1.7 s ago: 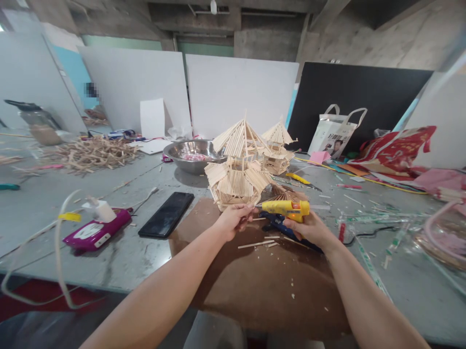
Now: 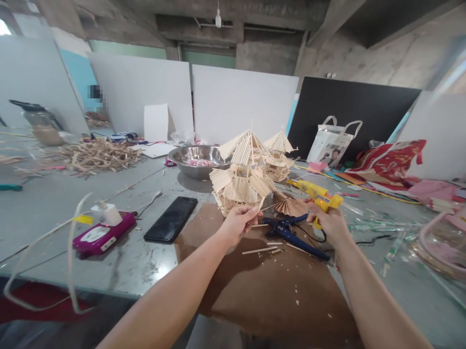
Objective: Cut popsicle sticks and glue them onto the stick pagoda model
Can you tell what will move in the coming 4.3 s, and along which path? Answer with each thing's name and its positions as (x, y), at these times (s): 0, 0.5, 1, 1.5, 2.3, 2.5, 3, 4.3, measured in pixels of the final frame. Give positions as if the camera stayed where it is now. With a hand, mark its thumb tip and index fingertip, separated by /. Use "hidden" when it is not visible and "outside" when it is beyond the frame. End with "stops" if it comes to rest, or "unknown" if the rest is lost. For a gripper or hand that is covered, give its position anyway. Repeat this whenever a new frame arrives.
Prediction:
yellow hot glue gun: (320, 197) (278, 151) (253, 139) (250, 138) (308, 181) (312, 201) (310, 206) (310, 206)
short wooden stick: (261, 205) (248, 199) (245, 198) (244, 198) (224, 177) (225, 167) (230, 162) (232, 163)
left hand: (259, 208)/(261, 217) (248, 200)/(250, 211) (245, 198)/(248, 209) (244, 198)/(248, 206) (224, 180)/(229, 186) (224, 168)/(227, 176) (232, 160)/(232, 168) (232, 160)/(232, 167)
right hand: (309, 203)/(307, 208) (277, 161)/(279, 170) (250, 150)/(257, 155) (245, 151)/(257, 154) (313, 186)/(300, 197) (326, 205)/(306, 212) (320, 208)/(304, 216) (320, 208)/(303, 216)

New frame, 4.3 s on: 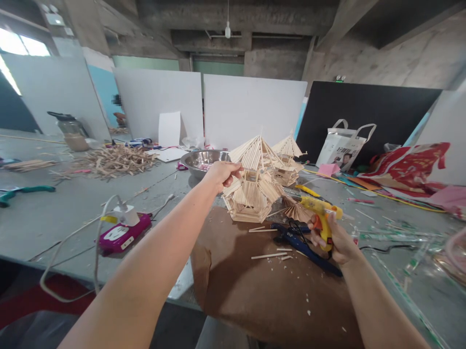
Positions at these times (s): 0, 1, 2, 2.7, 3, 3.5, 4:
yellow hot glue gun: (321, 211) (334, 209) (327, 207) stops
short wooden stick: (286, 258) (286, 258) (288, 256) (244, 185) (239, 171) (240, 169) (239, 166)
left hand: (243, 164)/(242, 170) (277, 222)/(270, 230) (288, 259)/(286, 256) (248, 186)/(247, 194) (240, 165)/(235, 171) (241, 164)/(237, 168) (241, 161)/(239, 168)
right hand: (331, 213)/(314, 221) (329, 208)/(331, 213) (325, 210)/(326, 212) (323, 210)/(324, 214) stops

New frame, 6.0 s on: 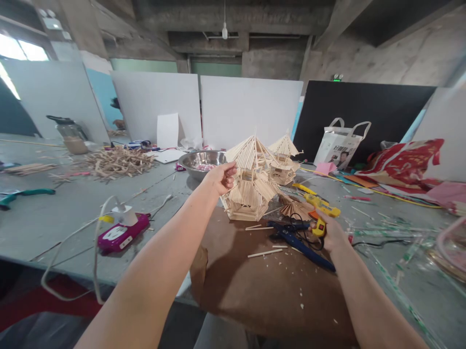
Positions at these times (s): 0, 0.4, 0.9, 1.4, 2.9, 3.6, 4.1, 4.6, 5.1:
yellow hot glue gun: (320, 206) (319, 205) (319, 205) (321, 206) (341, 211) (325, 213) (309, 212) (311, 213) (318, 213)
short wooden stick: (236, 165) (235, 167) (235, 167) (234, 179) (269, 230) hidden hidden hidden hidden
left hand: (236, 164)/(233, 168) (235, 166)/(232, 169) (236, 166)/(232, 170) (234, 179)/(236, 179) (266, 237)/(269, 239) (268, 235)/(265, 240) (268, 234)/(265, 238) (267, 234)/(265, 238) (275, 222)/(276, 223)
right hand: (316, 209)/(315, 213) (315, 208)/(315, 213) (315, 209)/(316, 213) (316, 208)/(316, 211) (346, 206)/(338, 206) (326, 209)/(320, 211) (314, 209)/(312, 217) (321, 211)/(326, 208) (288, 236)/(285, 224)

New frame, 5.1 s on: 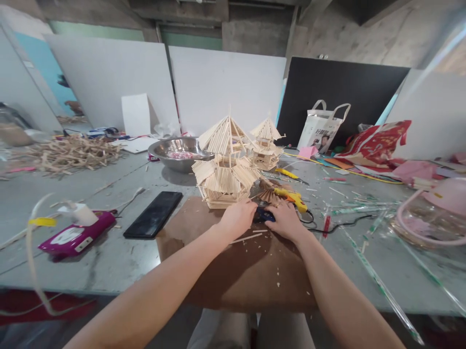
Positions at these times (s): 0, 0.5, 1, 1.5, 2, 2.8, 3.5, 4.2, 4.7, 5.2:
long wooden stick: hidden hidden hidden (258, 201) (259, 217) (190, 189) (191, 187) (193, 186) (194, 187) (190, 190)
right hand: (268, 222)/(265, 211) (270, 208)/(268, 206) (276, 201)/(272, 202) (278, 198)/(275, 197) (267, 205)/(266, 202) stops

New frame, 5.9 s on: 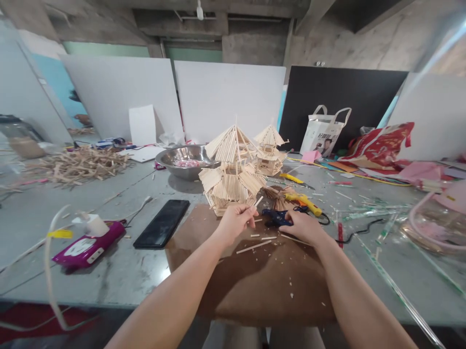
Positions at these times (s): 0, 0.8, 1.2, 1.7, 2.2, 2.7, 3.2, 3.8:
blue-handled cutter: (278, 218) (318, 199) (303, 203) (323, 201) (281, 212) (273, 219) stops
long wooden stick: (250, 211) (242, 206) (248, 210) (255, 213) (258, 213) (260, 220) stops
left hand: (256, 209)/(257, 218) (251, 204)/(252, 213) (255, 209)/(254, 217) (260, 213)/(259, 225) (260, 213)/(259, 226) (264, 221)/(263, 231) stops
right hand: (281, 226)/(287, 223) (314, 199)/(318, 207) (302, 209)/(298, 202) (307, 207)/(301, 199) (282, 222)/(277, 205) (275, 228)/(270, 213) stops

